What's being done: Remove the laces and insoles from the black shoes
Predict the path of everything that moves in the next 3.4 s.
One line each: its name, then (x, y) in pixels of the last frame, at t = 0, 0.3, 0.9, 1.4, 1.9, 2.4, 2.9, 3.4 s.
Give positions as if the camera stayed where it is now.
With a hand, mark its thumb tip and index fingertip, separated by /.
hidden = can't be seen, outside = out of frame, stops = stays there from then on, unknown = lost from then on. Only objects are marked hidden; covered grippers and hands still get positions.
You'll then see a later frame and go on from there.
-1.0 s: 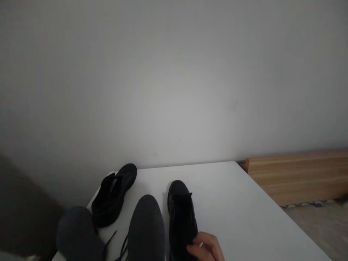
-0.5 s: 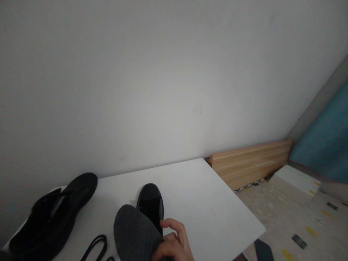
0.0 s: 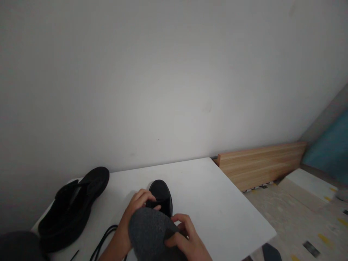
dark gray insole: (157, 236) (165, 237) (185, 229) (164, 215) (169, 225) (169, 224) (166, 220) hidden
black shoe: (162, 202) (164, 202) (166, 220) (163, 226) (166, 229) (168, 229) (169, 226) (166, 225)
left hand: (159, 205)/(156, 203) (160, 190)/(152, 201) (157, 191)/(149, 203) stops
right hand: (170, 256)/(163, 246) (184, 260)/(173, 241) (199, 235)/(190, 242) (166, 221)/(164, 224) (170, 242)/(175, 224) (176, 246)/(180, 224) (179, 222)/(176, 231) (167, 229)/(165, 227)

